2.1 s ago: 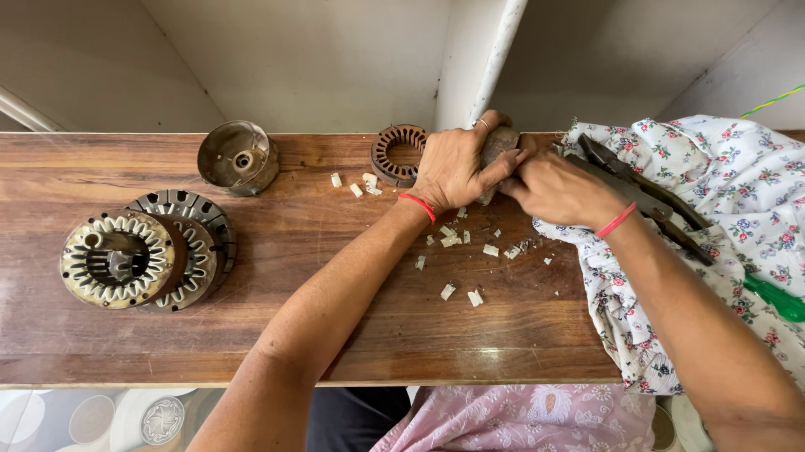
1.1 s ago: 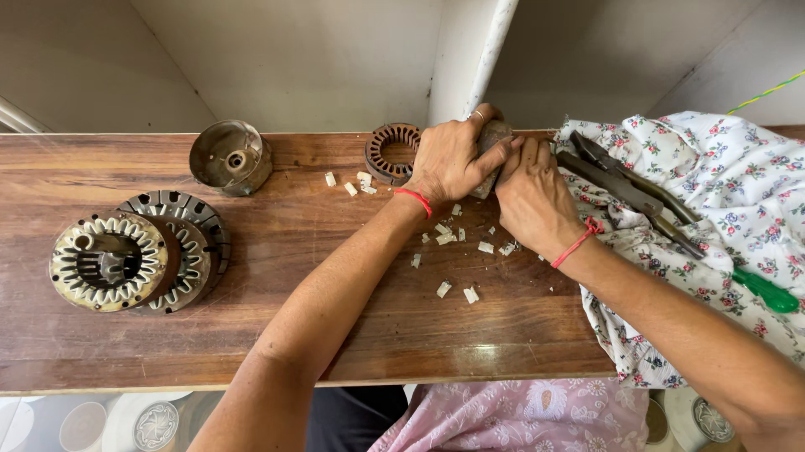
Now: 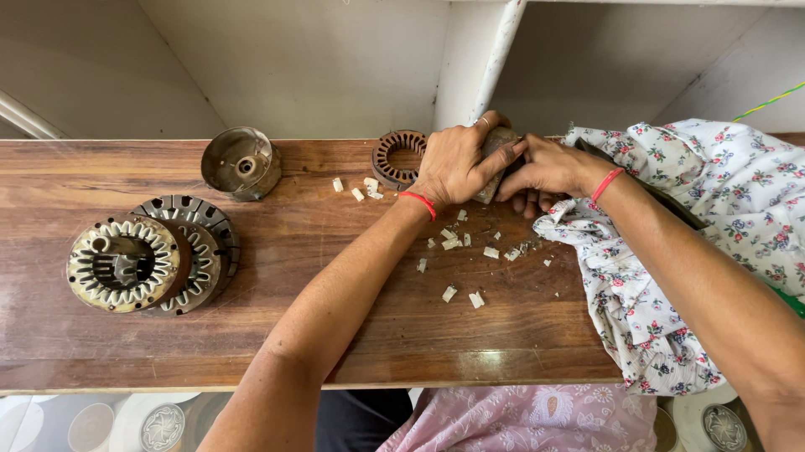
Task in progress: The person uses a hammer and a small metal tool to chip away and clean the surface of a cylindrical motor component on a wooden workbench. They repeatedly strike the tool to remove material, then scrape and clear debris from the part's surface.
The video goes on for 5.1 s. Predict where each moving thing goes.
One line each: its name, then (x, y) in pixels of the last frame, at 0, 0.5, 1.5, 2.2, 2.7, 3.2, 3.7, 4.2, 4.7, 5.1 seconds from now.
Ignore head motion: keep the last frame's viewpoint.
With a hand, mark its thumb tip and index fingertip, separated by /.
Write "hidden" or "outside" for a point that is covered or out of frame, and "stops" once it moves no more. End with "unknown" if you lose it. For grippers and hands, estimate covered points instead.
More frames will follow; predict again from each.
brown sandpaper strip: hidden hidden hidden (516, 185) (542, 171) (519, 180) (564, 154) (548, 262) stops
large metal pliers: (642, 188) (642, 188) (642, 188) (642, 188) (642, 188) (642, 188) (642, 188) (642, 188) (622, 156) (631, 155)
left hand: (518, 149)/(499, 129) (518, 153)/(500, 129) (518, 145)/(494, 122) (521, 151)/(505, 127) (526, 170)/(513, 113) (505, 164)/(496, 129) (504, 160)/(484, 115) (491, 155)/(472, 139) (482, 135)/(492, 132) (474, 135)/(480, 133)
right hand: (497, 195)/(503, 191) (502, 196)/(504, 196) (504, 190)/(516, 179) (524, 201)/(536, 170) (508, 204)/(515, 143) (488, 218)/(513, 130) (545, 165)/(542, 128) (610, 182)/(615, 158) (610, 219)/(631, 168) (662, 221)/(655, 146)

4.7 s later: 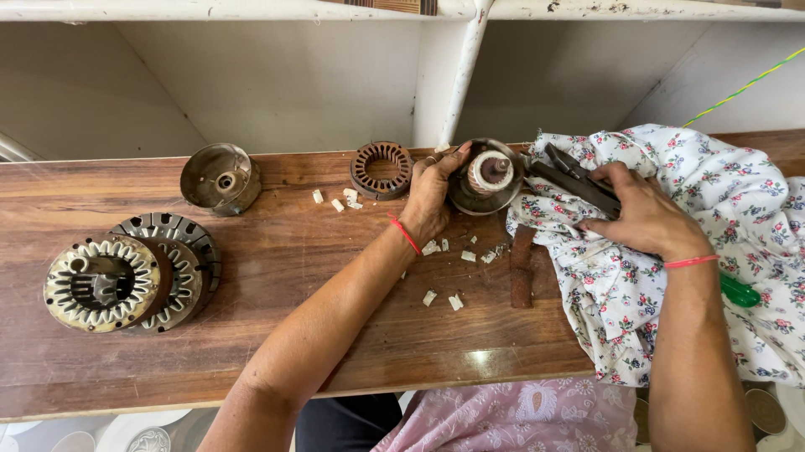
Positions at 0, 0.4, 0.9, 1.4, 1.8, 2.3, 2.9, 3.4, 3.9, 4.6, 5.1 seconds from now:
round metal motor housing with rotor shaft: (485, 176) (484, 172) (486, 168) (491, 170) (491, 173) (484, 170) (483, 160) (484, 160) (489, 167) (479, 158) (494, 178)
large metal pliers: (581, 176) (588, 178) (595, 166) (624, 94) (671, 69) (608, 138) (746, 102) (607, 130) (545, 181) (608, 155) (623, 175)
left hand: (461, 149)/(471, 146) (454, 149)/(460, 146) (454, 142)/(461, 135) (459, 146)/(462, 140) (458, 145)/(465, 137) (455, 138)/(463, 140) (448, 133)/(459, 131) (456, 132)/(461, 123) (469, 130)/(474, 131) (461, 128)/(462, 124) (495, 154)/(499, 136)
right hand: (586, 226)/(603, 178) (633, 227)/(624, 157) (652, 217)/(661, 164) (631, 182)/(659, 103) (639, 157)/(694, 89) (599, 210)/(629, 142) (666, 193)/(730, 140) (602, 192)/(627, 136) (573, 222)/(578, 164) (591, 222)/(635, 167) (626, 226)/(641, 171)

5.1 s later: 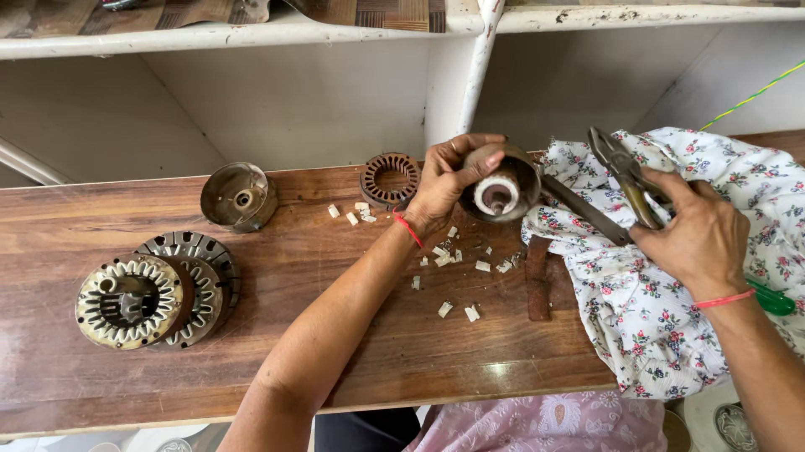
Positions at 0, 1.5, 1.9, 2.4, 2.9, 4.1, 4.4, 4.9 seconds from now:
round metal motor housing with rotor shaft: (498, 183) (491, 193) (494, 200) (494, 194) stops
large metal pliers: (628, 176) (647, 208) stops
left hand: (498, 159)/(502, 141) (487, 246)/(484, 161) (495, 246)/(481, 160) (500, 239)/(485, 154) (502, 237)/(493, 154) (497, 236)/(491, 151) (495, 236)/(490, 152) (492, 238)/(483, 156)
right hand: (635, 226)/(649, 171) (532, 195)/(526, 192) (522, 195)/(534, 198) (520, 185)/(540, 203) (512, 210)/(515, 190) (514, 193)/(517, 192) (511, 190)/(518, 204) (511, 199)/(522, 194)

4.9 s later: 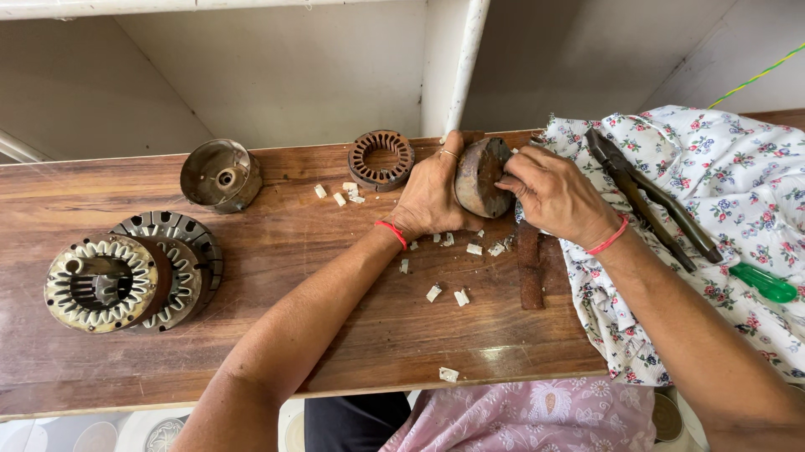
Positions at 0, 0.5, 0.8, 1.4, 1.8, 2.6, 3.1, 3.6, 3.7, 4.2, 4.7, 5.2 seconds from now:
right hand: (501, 183)/(513, 178) (509, 166)/(507, 193) (505, 175)/(512, 189) (503, 173)/(515, 188) (499, 174)/(511, 182) (503, 170)/(506, 187) (505, 181)/(509, 169) (499, 171)/(503, 189) (498, 175)/(509, 186) (511, 162)/(510, 190) (503, 181)/(508, 169) (496, 172)/(494, 181)

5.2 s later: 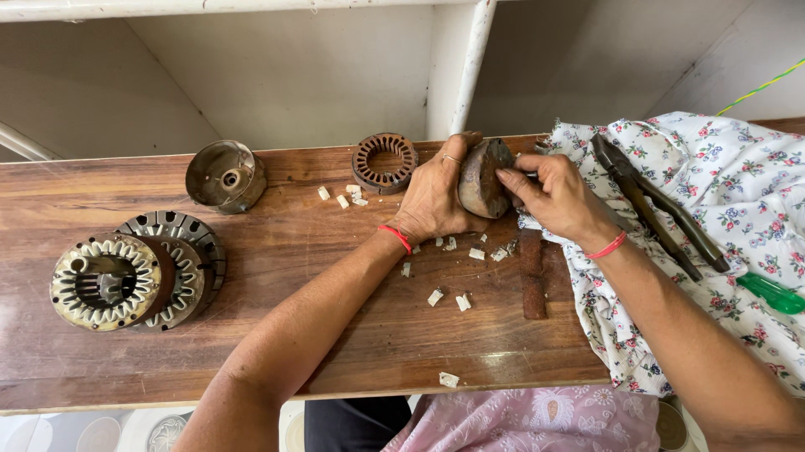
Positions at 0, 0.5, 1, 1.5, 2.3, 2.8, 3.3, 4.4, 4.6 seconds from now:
round metal motor housing with rotor shaft: (485, 177) (482, 180) (486, 179) (484, 178) (486, 179) (483, 181) (481, 174) (474, 162) (475, 162)
left hand: (487, 222)/(475, 136) (485, 224)/(476, 138) (490, 226)/(478, 136) (485, 223)/(475, 136) (486, 224)/(474, 134) (482, 227)/(481, 140) (483, 219)/(471, 132) (487, 211)/(456, 128) (485, 210)/(459, 122)
right hand: (500, 176)/(498, 185) (512, 190)/(513, 174) (506, 181)/(518, 188) (509, 179)/(516, 179) (521, 183)/(531, 170) (526, 189)/(531, 173) (518, 173)/(516, 173) (513, 204)/(505, 192) (535, 257)/(518, 237)

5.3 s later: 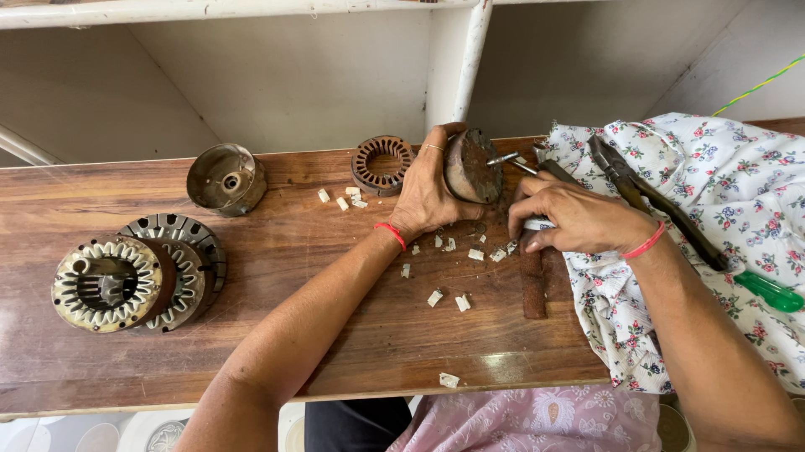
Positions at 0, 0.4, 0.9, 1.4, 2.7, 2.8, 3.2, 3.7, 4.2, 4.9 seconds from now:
round metal motor housing with rotor shaft: (473, 166) (476, 170) (476, 170) (483, 181) stops
brown sandpaper strip: (532, 275) (518, 255) (573, 156) (510, 181) (506, 194) (503, 193) (512, 199) (505, 198) (513, 224) (507, 216)
left hand: (491, 214)/(462, 124) (502, 219)/(467, 127) (485, 215)/(471, 127) (477, 224)/(493, 137) (477, 224)/(495, 137) (476, 227)/(495, 138) (477, 223)/(496, 140) (478, 225)/(493, 137) (476, 225)/(493, 136) (479, 220)/(500, 138)
right hand: (533, 260)/(516, 235) (523, 245)/(525, 228) (593, 139)/(607, 147) (524, 188)/(520, 188) (517, 184)/(515, 184) (520, 184)/(513, 180) (505, 179)/(509, 198) (525, 182)/(525, 181) (503, 179)/(517, 193) (498, 179)/(514, 203)

